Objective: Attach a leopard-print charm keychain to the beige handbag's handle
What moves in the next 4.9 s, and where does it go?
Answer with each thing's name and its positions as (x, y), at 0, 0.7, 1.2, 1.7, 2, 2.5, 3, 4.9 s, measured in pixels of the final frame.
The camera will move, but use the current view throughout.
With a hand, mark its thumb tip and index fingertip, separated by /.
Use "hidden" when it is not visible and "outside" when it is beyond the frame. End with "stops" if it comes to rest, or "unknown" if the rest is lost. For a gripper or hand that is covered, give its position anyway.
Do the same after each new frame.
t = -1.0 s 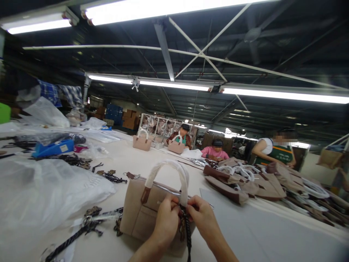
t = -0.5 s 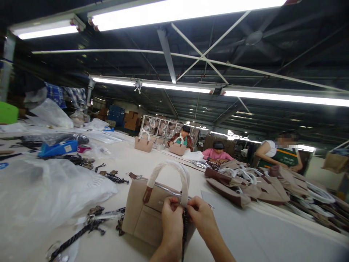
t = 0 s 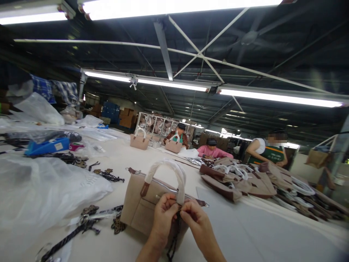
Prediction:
beige handbag: (152, 210) (153, 208) (153, 208) (155, 208) (155, 206) (153, 204) (155, 204) (159, 215)
leopard-print charm keychain: (177, 229) (180, 222) (180, 207) (178, 219) (179, 218) (179, 213) (178, 215) (177, 217)
left hand: (180, 205)/(177, 200) (178, 207)/(178, 206) (174, 205)/(177, 206) (179, 202)/(173, 200) (178, 205)/(176, 202) (172, 205)/(176, 201) (175, 199)/(179, 207) (181, 198)/(178, 202)
right hand: (184, 210)/(184, 216) (181, 202)/(180, 205) (195, 202)/(198, 207) (183, 205)/(177, 206) (181, 202)/(176, 207) (186, 200)/(186, 208) (187, 193)/(187, 196) (183, 196)/(183, 201)

